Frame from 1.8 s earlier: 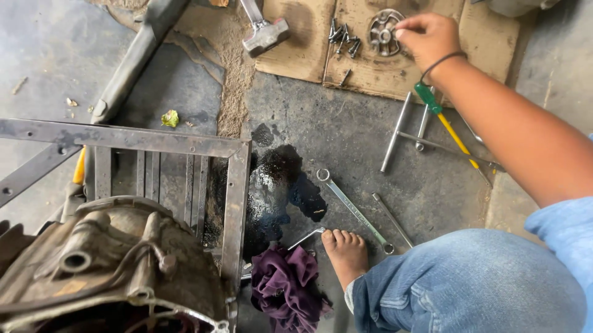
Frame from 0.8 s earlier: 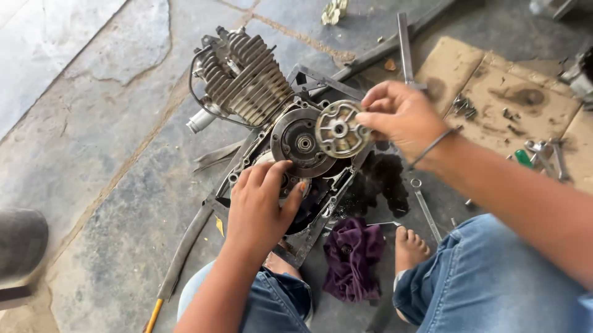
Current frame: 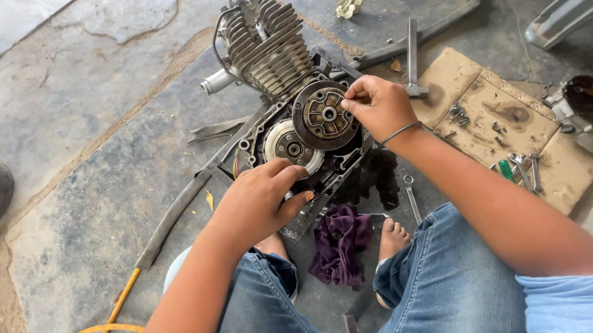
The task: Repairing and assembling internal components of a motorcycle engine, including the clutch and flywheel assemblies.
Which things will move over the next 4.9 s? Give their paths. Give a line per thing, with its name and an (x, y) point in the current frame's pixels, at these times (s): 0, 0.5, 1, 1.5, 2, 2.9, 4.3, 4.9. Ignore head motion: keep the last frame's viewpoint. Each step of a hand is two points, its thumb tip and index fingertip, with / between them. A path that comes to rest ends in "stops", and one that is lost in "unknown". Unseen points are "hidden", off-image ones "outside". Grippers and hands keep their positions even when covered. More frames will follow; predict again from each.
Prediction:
round ribbed metal cover plate: (329, 113) (333, 115) (335, 116) (337, 115) (335, 114) (425, 69) (324, 127) (332, 122)
left hand: (307, 197)/(304, 174) (310, 196)/(307, 174) (310, 200)/(307, 176) (307, 198)/(302, 175) (306, 198)/(303, 174) (304, 203)/(301, 178) (311, 205)/(308, 183) (310, 212)/(307, 192)
right hand: (344, 103)/(349, 98) (339, 116)/(341, 101) (335, 124)/(335, 103) (340, 144)/(336, 113) (353, 145)/(336, 111) (397, 96)/(411, 73) (324, 153)/(328, 109) (331, 140)/(320, 94)

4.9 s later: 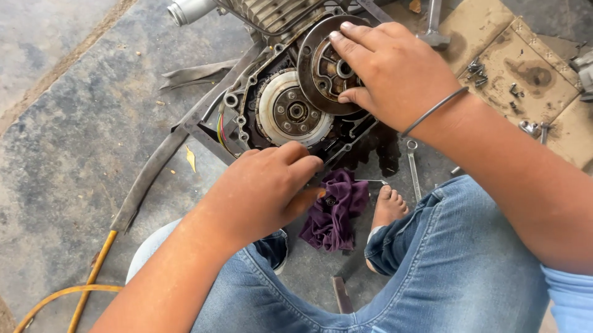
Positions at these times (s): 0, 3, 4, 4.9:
round ribbed metal cover plate: (335, 70) (336, 94) stops
T-handle socket wrench: hidden (441, 257) outside outside
right hand: (345, 100)/(336, 34) (442, 251)/(448, 248) outside outside

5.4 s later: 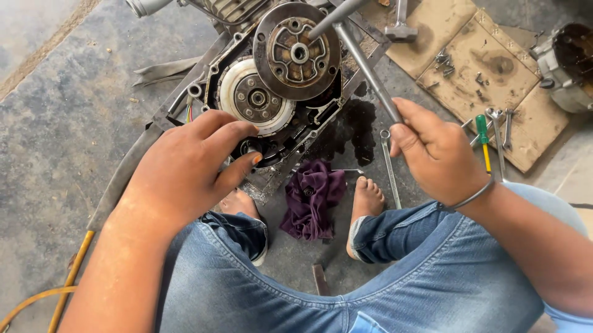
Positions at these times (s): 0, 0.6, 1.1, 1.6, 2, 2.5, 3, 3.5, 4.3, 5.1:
T-handle socket wrench: (380, 91) (406, 78) (379, 136) (367, 121) (357, 105) (375, 86) (391, 103) (383, 146) (362, 144) (425, 136)
left hand: (254, 160)/(250, 129) (250, 161)/(246, 132) (255, 171)/(250, 140) (261, 166)/(254, 139) (258, 170)/(252, 142) (259, 156)/(253, 132) (292, 47)/(259, 34) (289, 58)/(262, 56) (282, 52)/(258, 45) (285, 53)/(253, 54)
right hand: (397, 129)/(390, 99) (416, 110)/(404, 85) (388, 153)/(384, 127) (383, 143)/(378, 119) (367, 130)/(363, 101) (384, 108)/(383, 87) (390, 132)/(393, 116) (389, 160)/(391, 156) (371, 156)/(375, 163) (423, 139)/(411, 153)

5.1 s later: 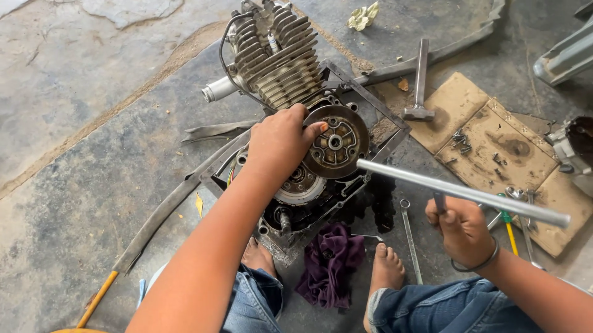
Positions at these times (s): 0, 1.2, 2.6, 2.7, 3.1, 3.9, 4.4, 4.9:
T-handle socket wrench: (442, 209) (404, 175) (391, 190) (393, 195) (403, 191) (409, 183) (421, 166) (434, 141)
left hand: (325, 127)/(298, 125) (325, 128)/(298, 127) (328, 137)/(310, 130) (328, 137)/(310, 130) (329, 137)/(310, 130) (331, 135)/(313, 129) stops
right hand: (440, 212)/(429, 223) (413, 180)/(425, 194) (381, 179)/(386, 195) (381, 184)/(389, 199) (396, 199)/(398, 206) (405, 181)/(412, 178) (409, 169)/(418, 166) (426, 152)/(427, 162)

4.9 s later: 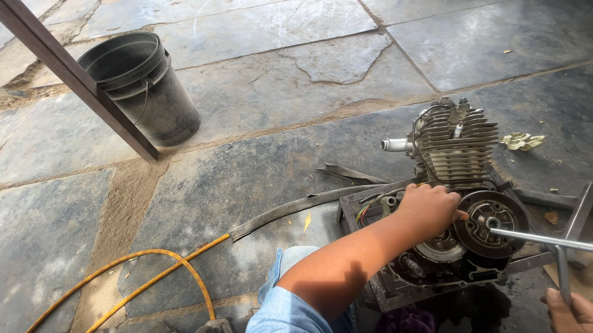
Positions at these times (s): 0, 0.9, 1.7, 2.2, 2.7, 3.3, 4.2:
T-handle socket wrench: (564, 285) (536, 291) (517, 299) (526, 290) (556, 279) (571, 274) (534, 262)
left hand: (467, 219)/(450, 206) (466, 217)/(447, 206) (466, 217)/(447, 206) (466, 217)/(446, 206) (458, 216)/(441, 202) (451, 214)/(439, 200) (444, 219)/(444, 202)
right hand: (550, 291)/(546, 303) (529, 296)/(530, 304) (510, 302)/(518, 300) (529, 302)/(530, 298) (565, 288)/(546, 290) (579, 274)/(550, 280) (532, 265)/(517, 270)

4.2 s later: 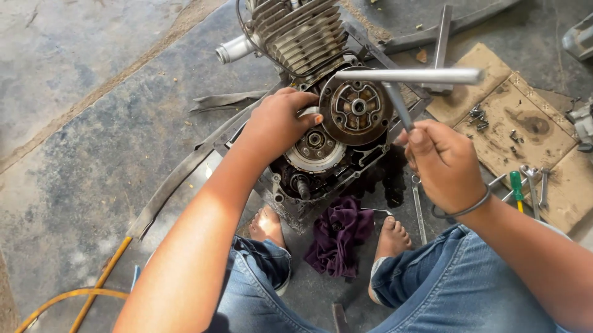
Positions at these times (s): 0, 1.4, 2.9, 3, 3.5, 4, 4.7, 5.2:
T-handle socket wrench: (410, 128) (427, 164) (415, 131) (417, 130) (410, 143) (412, 159) (407, 160) (401, 159)
left hand: (321, 119)/(317, 98) (322, 145)/(318, 108) (324, 146)/(321, 107) (325, 146)/(322, 105) (319, 148)/(320, 104) (309, 144)/(310, 106) stops
right hand: (408, 132)/(399, 141) (431, 172)/(429, 167) (425, 137)/(415, 141) (421, 140)/(413, 142) (416, 150)/(408, 151) (418, 162)/(409, 164) (411, 166)/(403, 171) (390, 159)/(388, 164)

